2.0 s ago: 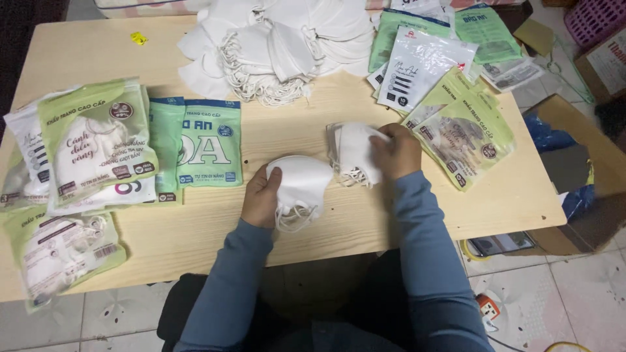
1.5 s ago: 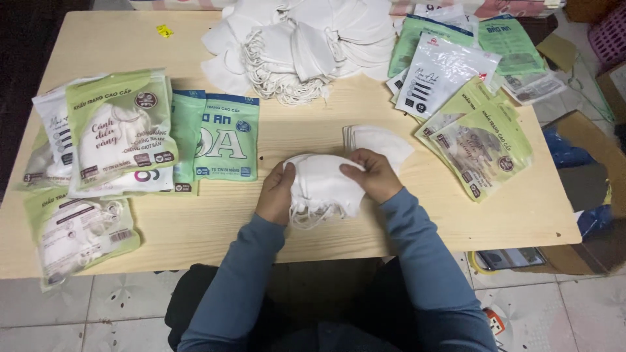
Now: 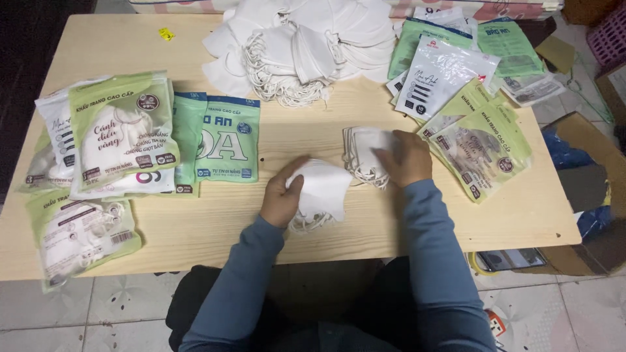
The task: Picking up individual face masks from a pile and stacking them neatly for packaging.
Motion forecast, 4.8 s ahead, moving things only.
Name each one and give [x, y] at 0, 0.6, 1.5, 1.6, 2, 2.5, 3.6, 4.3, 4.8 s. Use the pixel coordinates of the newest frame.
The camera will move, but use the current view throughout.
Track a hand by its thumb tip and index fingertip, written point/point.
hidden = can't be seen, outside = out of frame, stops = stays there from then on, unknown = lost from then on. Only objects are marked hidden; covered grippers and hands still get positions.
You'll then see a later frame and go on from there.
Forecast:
white face mask: hidden hidden [374, 150] [374, 150] [377, 148] [330, 179] [328, 181] hidden hidden
left hand: [300, 175]/[305, 155] [294, 174]/[307, 168] [300, 169]/[304, 168] [301, 168]/[302, 165] [295, 167]/[298, 162] [289, 161]/[299, 156] [301, 158]/[311, 154] [298, 168]/[301, 157] [294, 172]/[305, 165]
right hand: [374, 150]/[392, 130] [382, 142]/[393, 137] [375, 156]/[402, 128] [374, 157]/[403, 129] [396, 141]/[403, 131] [349, 164]/[354, 152] [345, 164]/[350, 157] [380, 155]/[402, 129] [395, 137]/[400, 132]

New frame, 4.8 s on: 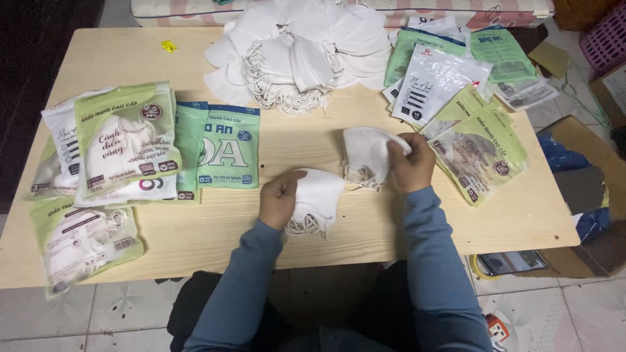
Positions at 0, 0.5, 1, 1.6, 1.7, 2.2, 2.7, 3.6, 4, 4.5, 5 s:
white face mask: [371, 153] [320, 189] hidden hidden hidden hidden hidden hidden hidden hidden hidden
white face mask: hidden [368, 153] [368, 153] [368, 153] [365, 154] [379, 145] [322, 180] [319, 181] hidden hidden hidden
left hand: [293, 179]/[304, 172] [295, 172]/[298, 167] [294, 174]/[297, 170] [287, 169]/[295, 161] [287, 170]/[295, 164] [286, 169]/[294, 165] [286, 166]/[297, 163] [282, 164]/[292, 160] [297, 167]/[305, 166] [299, 176]/[303, 169] [292, 173]/[290, 159]
right hand: [391, 143]/[396, 138] [333, 175]/[336, 167] [371, 158]/[394, 135] [372, 163]/[389, 143] [376, 159]/[387, 144] [386, 145]/[398, 139] [347, 164]/[340, 159] [347, 161]/[342, 155] [331, 172]/[331, 175] [374, 157]/[398, 132] [388, 145]/[391, 139]

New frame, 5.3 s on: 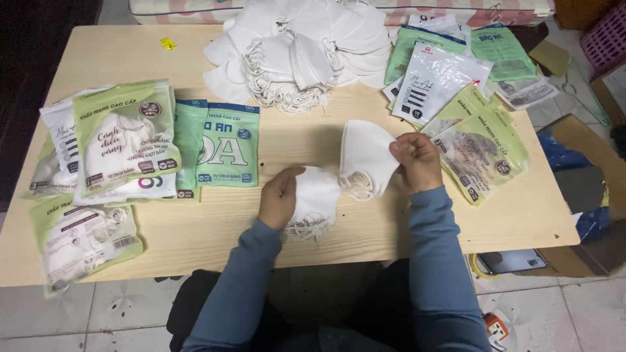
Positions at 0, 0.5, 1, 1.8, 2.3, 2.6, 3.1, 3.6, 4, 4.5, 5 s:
white face mask: [369, 154] [321, 192] hidden hidden hidden hidden hidden hidden hidden hidden hidden
white face mask: hidden [370, 147] [370, 147] [345, 177] [323, 191] hidden hidden hidden hidden hidden hidden
white face mask: hidden hidden hidden [366, 145] [366, 145] [366, 145] [366, 145] [365, 149] [331, 185] hidden hidden
left hand: [290, 175]/[301, 166] [296, 171]/[303, 171] [293, 170]/[301, 169] [285, 169]/[295, 168] [296, 175]/[305, 174] [296, 173]/[305, 169] [302, 175]/[308, 170] [297, 175]/[305, 169] [289, 171]/[298, 170] [302, 175]/[304, 169] [305, 189]/[313, 177]
right hand: [391, 141]/[398, 138] [341, 174]/[345, 169] [352, 167]/[358, 156] [363, 162]/[364, 162] [366, 156]/[367, 152] [369, 160]/[390, 132] [370, 160]/[391, 132] [392, 142]/[397, 140] [356, 170]/[355, 157] [373, 157]/[387, 137] [372, 153]/[379, 140]

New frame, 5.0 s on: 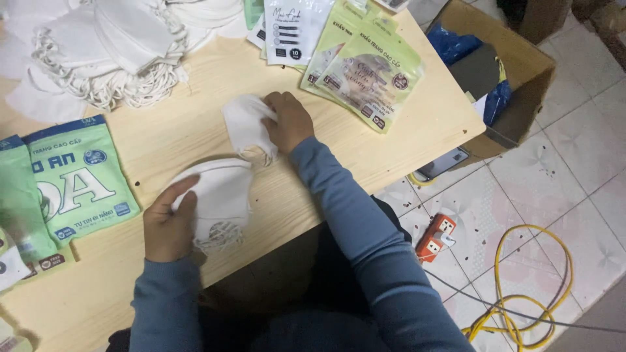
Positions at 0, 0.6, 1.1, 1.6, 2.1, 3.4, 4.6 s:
stack of white face masks: [215, 198] [209, 189] [210, 198] [214, 200] [207, 191] [193, 188] [209, 194]
white face mask: [250, 124] [212, 180] hidden hidden hidden hidden hidden
left hand: [193, 195]/[195, 179] [170, 178]/[184, 172] [181, 179]/[186, 175] [179, 179]/[194, 176] [153, 186]/[165, 180] [138, 183]/[154, 171] [170, 182]/[184, 173]
right hand: [264, 117]/[265, 100] [221, 171]/[215, 140] [211, 178]/[206, 151] [211, 180]/[206, 158] [234, 140]/[234, 131] [221, 165]/[221, 154] [211, 191]/[212, 170]

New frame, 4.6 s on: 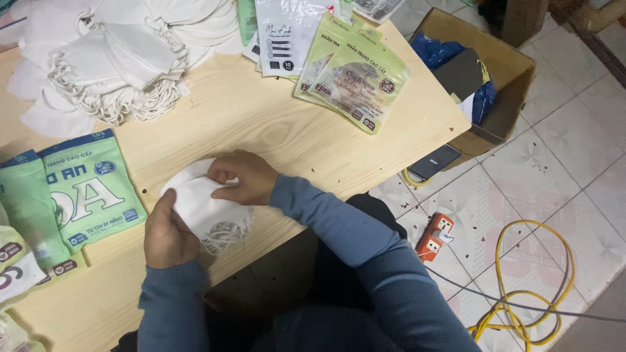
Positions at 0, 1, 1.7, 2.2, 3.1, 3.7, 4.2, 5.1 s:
stack of white face masks: [207, 200] [202, 199] [194, 197] [138, 198] [204, 198] [196, 194] stops
small stack of white face masks: hidden hidden hidden [206, 213] [255, 137] [262, 136] stops
white face mask: hidden hidden hidden hidden hidden [244, 131] [214, 192] hidden
left hand: [170, 190]/[184, 182] [158, 190]/[172, 182] [166, 188]/[166, 176] [109, 202]/[112, 184] [172, 196]/[177, 182] [166, 192]/[170, 186] [164, 189]/[177, 178] [165, 191]/[169, 184]
right hand: [210, 197]/[210, 178] [216, 164]/[216, 158] [210, 164]/[207, 157] [202, 225]/[195, 165] [254, 141]/[257, 101] [256, 117]/[253, 109] [212, 173]/[212, 164] [258, 138]/[274, 95]

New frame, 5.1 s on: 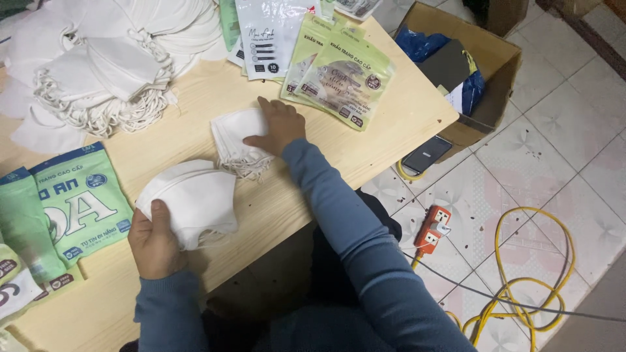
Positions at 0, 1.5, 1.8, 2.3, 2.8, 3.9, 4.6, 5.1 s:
stack of white face masks: [191, 200] [181, 200] [181, 202] [187, 202] [193, 203] [207, 209] stops
white face mask: [243, 135] [232, 131] [208, 186] [199, 200] hidden hidden hidden hidden
left hand: [154, 200]/[159, 193] [143, 200]/[147, 192] [138, 201]/[145, 189] [155, 199]/[156, 190] [162, 206]/[134, 182] [189, 206]/[186, 191] [192, 206]/[188, 195] [190, 206]/[187, 196]
right hand: [246, 142]/[260, 98] [238, 123]/[243, 112] [208, 177]/[207, 154] [210, 169]/[208, 150] [250, 143]/[259, 107] [404, 154]/[407, 157] [407, 177]/[425, 173] [416, 157]/[424, 162]

